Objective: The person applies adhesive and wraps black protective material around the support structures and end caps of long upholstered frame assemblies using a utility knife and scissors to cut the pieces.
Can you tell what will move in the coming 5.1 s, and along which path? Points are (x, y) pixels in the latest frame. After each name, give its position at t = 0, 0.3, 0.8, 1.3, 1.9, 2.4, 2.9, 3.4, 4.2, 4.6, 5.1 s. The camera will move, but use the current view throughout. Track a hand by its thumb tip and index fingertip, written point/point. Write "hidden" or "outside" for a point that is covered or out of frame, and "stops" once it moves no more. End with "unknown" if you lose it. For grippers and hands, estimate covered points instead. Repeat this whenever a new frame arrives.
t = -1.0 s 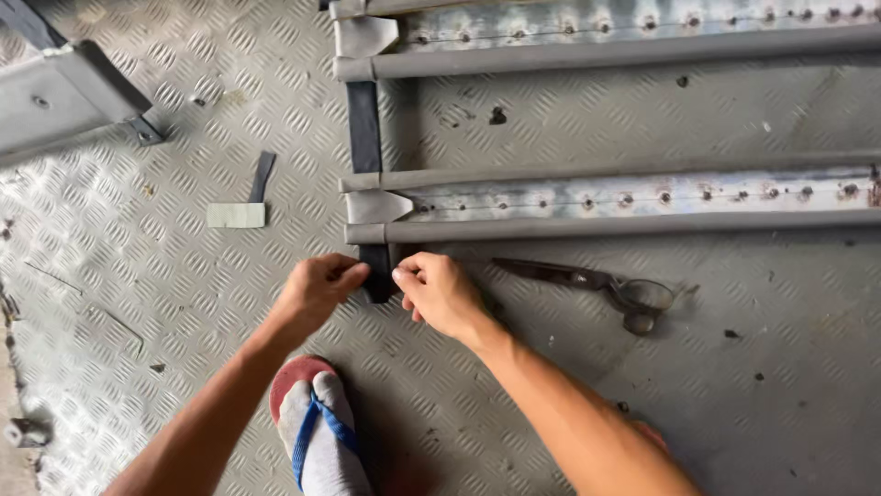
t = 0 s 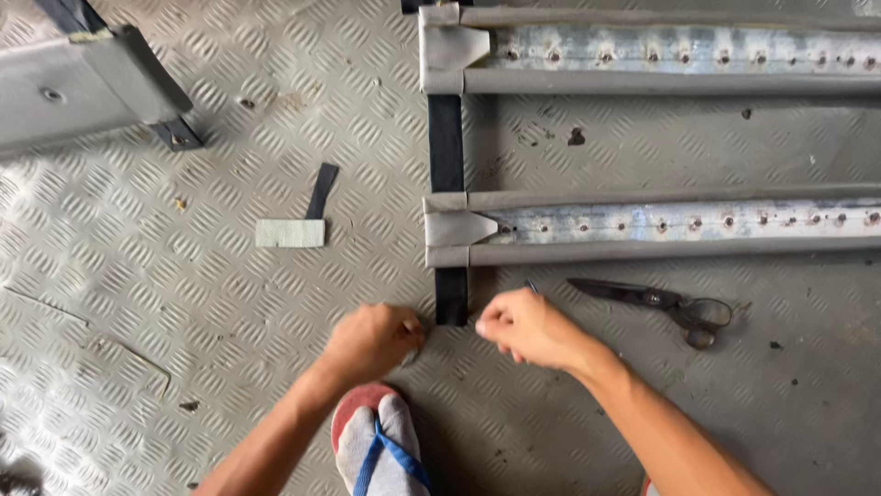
black vinyl end-cap piece: (434, 4) (434, 4) (434, 4) (440, 5) (434, 21) (431, 29) (437, 28) (442, 25) (454, 30) (451, 19) (448, 21)
small adhesive tube: (410, 353) (399, 255) (371, 6) outside hidden hidden hidden hidden hidden outside (403, 7)
left hand: (418, 334)/(416, 331) (437, 294)/(424, 290) outside outside (434, 9)/outside (432, 13)/outside (427, 16)/outside (420, 15)/outside (433, 9)/(436, 3) outside outside
right hand: (475, 321)/(480, 328) (454, 293)/(455, 304) outside (417, 9)/outside (430, 32)/outside (440, 38)/(443, 5) (455, 38)/(472, 14) (459, 32)/(470, 24) (447, 17)/(451, 20) outside outside

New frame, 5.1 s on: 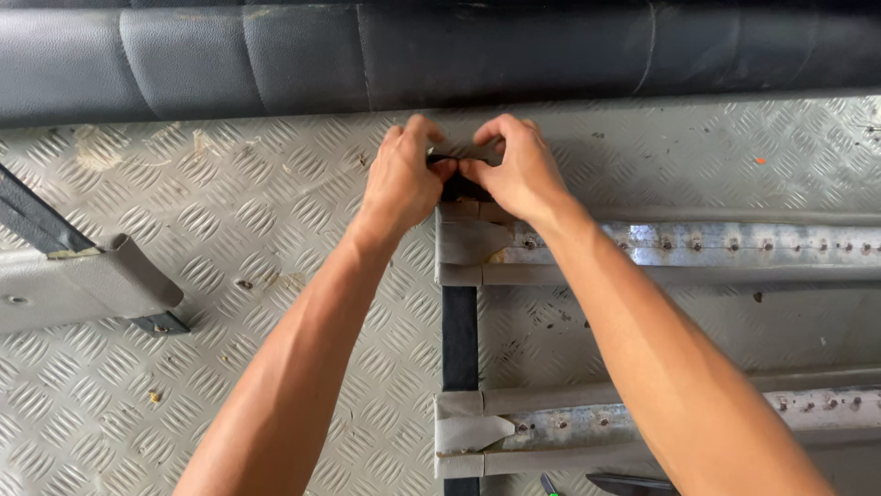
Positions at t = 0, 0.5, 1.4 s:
grey upholstered two-rail frame: (655, 417) (655, 417) (634, 412)
black vinyl end-cap piece: (458, 179) (456, 173) (462, 273)
small adhesive tube: (416, 178) (407, 201) hidden
left hand: (477, 136)/(458, 110) (446, 181)/(432, 205) (434, 297)/(441, 294)
right hand: (434, 146)/(459, 121) (467, 206)/(495, 216) (511, 317)/(516, 292)

